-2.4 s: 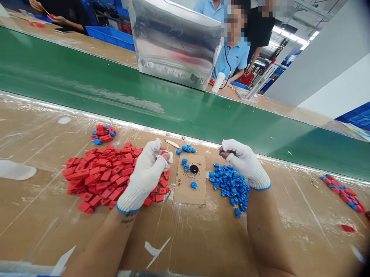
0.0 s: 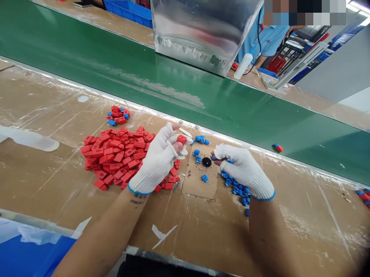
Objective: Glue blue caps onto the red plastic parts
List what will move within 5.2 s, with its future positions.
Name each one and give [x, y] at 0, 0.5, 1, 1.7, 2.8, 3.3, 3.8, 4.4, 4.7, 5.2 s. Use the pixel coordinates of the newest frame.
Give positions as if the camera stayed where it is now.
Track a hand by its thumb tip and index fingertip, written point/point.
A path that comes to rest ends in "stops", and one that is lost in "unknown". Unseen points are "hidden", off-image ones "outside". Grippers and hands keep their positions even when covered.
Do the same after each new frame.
red plastic part: [182, 139] [180, 137] [181, 139] [179, 136] [205, 163] [204, 167] [216, 176] [235, 164] [245, 158] [260, 148]
blue cap: [213, 157] [208, 161] [206, 162] [210, 161] [223, 161] [212, 167] [226, 176] [239, 164] [245, 158] [256, 149]
left hand: [186, 143]/[180, 131] [185, 138]/[181, 142] [185, 139]/[181, 142] [178, 131]/[178, 139] [209, 163]/[206, 167] [209, 167]/[207, 169] [212, 166]/[211, 182] [176, 161]/[176, 160] [177, 159]/[175, 161] [185, 150]/[178, 147]
right hand: [219, 160]/[218, 165] [217, 165]/[212, 163] [214, 165]/[212, 164] [217, 163]/[216, 161] [220, 167]/[234, 167] [213, 171]/[218, 177] [233, 183]/[223, 177] [246, 123]/[243, 124] [243, 132]/[245, 126] [245, 168]/[241, 168]

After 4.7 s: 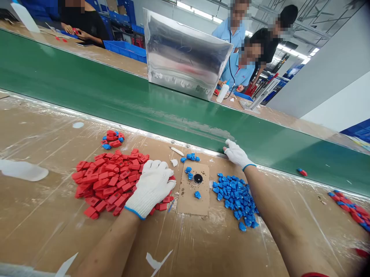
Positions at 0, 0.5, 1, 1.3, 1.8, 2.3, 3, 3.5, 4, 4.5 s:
red plastic part: [225, 173] [235, 164] stops
blue cap: [226, 172] [233, 164] stops
red plastic part: hidden [173, 162] [173, 161] [183, 173] [184, 181] [167, 160] [168, 158] [167, 157] [167, 157] [189, 174]
blue cap: hidden hidden [232, 164] [208, 174] [197, 181] [199, 176] [197, 178] [201, 176] [201, 177] [212, 172]
left hand: [170, 178]/[168, 180] [177, 169]/[172, 166] [179, 165]/[173, 164] [190, 177]/[184, 175] [198, 180]/[190, 185] [172, 156]/[170, 153] [171, 153]/[168, 158] [168, 151]/[167, 158] [169, 151]/[166, 159] [192, 175]/[188, 172]
right hand: [228, 147]/[229, 142] [233, 181]/[229, 181] [232, 166]/[229, 163] [210, 178]/[213, 183] [199, 185]/[204, 189] [205, 179]/[201, 176] [206, 181]/[204, 179] [206, 178]/[204, 174] [204, 177]/[205, 174] [213, 176]/[224, 168]

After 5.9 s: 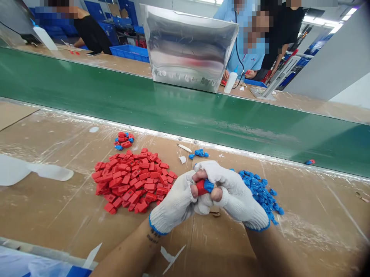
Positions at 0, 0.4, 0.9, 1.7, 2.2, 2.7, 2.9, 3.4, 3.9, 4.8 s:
red plastic part: [201, 187] [271, 170] [255, 141] [279, 170] [274, 163] [270, 158] stops
blue cap: [209, 185] [279, 168] [258, 139] [286, 168] [274, 162] [265, 157] stops
red plastic part: hidden hidden hidden hidden [168, 161] [175, 162] [173, 163] [179, 163] [175, 161] [183, 163]
left hand: [202, 185]/[206, 185] [185, 163]/[183, 163] [159, 178]/[167, 178] [166, 169]/[169, 167] [165, 163]/[167, 155] [171, 166]/[176, 160] [174, 166]/[176, 160] [177, 168]/[179, 162] [182, 168]/[179, 159] [186, 165]/[181, 162]
right hand: [209, 200]/[199, 194] [286, 157]/[266, 166] [251, 130]/[252, 135] [296, 155]/[273, 157] [245, 146]/[245, 140] [254, 172]/[244, 161] [236, 170]/[227, 165] [238, 170]/[231, 165] [232, 174]/[231, 180] [214, 175]/[207, 171]

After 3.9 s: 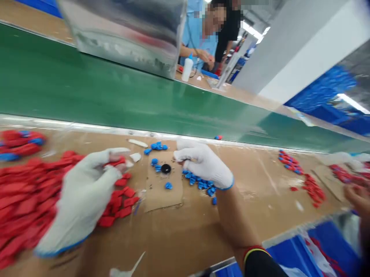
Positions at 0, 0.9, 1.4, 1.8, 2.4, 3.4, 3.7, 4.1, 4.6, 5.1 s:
red plastic part: [117, 162] [128, 162] [128, 162] [131, 163] [147, 173] [140, 178] [144, 175] [148, 186] hidden hidden
blue cap: hidden [147, 172] [147, 172] [149, 172] [125, 171] [132, 178] [139, 174] [140, 187] [184, 143] [195, 131]
left hand: [129, 168]/[124, 158] [133, 164]/[126, 162] [134, 163]/[128, 162] [135, 161]/[130, 162] [152, 179]/[149, 171] [143, 176]/[145, 179] [144, 179]/[148, 181] [164, 183]/[152, 184] [100, 174]/[110, 164] [112, 178]/[128, 176]
right hand: [187, 163]/[185, 170] [172, 168]/[164, 165] [176, 168]/[173, 165] [178, 168]/[172, 164] [159, 169]/[164, 169] [149, 177]/[154, 183] [154, 176]/[161, 180] [146, 196]/[146, 196] [216, 124]/[216, 122] [197, 130]/[200, 126]

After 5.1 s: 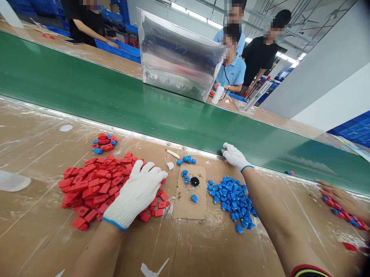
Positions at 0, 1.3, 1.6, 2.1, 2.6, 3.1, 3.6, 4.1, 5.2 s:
blue cap: [223, 151] [234, 165] stops
red plastic part: hidden [161, 164] [174, 180] [176, 185] [160, 169] [164, 160] [162, 158] [167, 159] [187, 183]
blue cap: hidden [246, 162] [227, 169] [189, 184] [199, 178] [196, 180] [200, 179] [202, 176] [199, 180]
left hand: [153, 180]/[162, 181] [167, 168]/[164, 163] [182, 182]/[179, 182] [189, 184]/[186, 191] [166, 166]/[165, 161] [168, 161]/[164, 161] [163, 156]/[162, 162] [167, 162]/[166, 162] [187, 184]/[187, 184]
right hand: [223, 149]/[225, 146] [242, 164]/[246, 162] [212, 181]/[213, 190] [189, 190]/[191, 196] [203, 180]/[198, 175] [199, 183]/[196, 181] [205, 182]/[198, 175] [204, 179]/[203, 174] [198, 184]/[202, 186]

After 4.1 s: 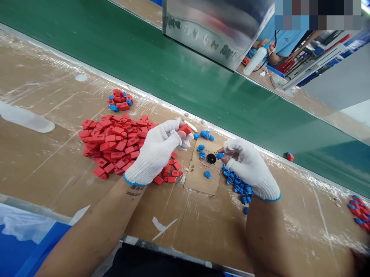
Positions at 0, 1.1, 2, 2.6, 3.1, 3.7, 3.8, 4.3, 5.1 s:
red plastic part: [185, 129] [204, 158] [217, 173] [302, 164] [281, 153] [262, 142] stops
blue cap: [220, 155] [219, 159] [224, 172] [306, 164] [281, 151] [256, 139] stops
left hand: [188, 131]/[186, 131] [208, 159]/[208, 159] [221, 168]/[207, 177] [170, 153]/[175, 153] [172, 146]/[183, 146] [174, 142]/[184, 137] [176, 143]/[185, 140] [177, 145]/[187, 143] [182, 149]/[189, 141]
right hand: [224, 158]/[225, 152] [223, 162]/[230, 165] [240, 183]/[224, 172] [304, 153]/[314, 153] [278, 123]/[277, 124] [287, 147]/[285, 141] [273, 162]/[269, 156] [247, 165]/[241, 165] [245, 155]/[247, 154]

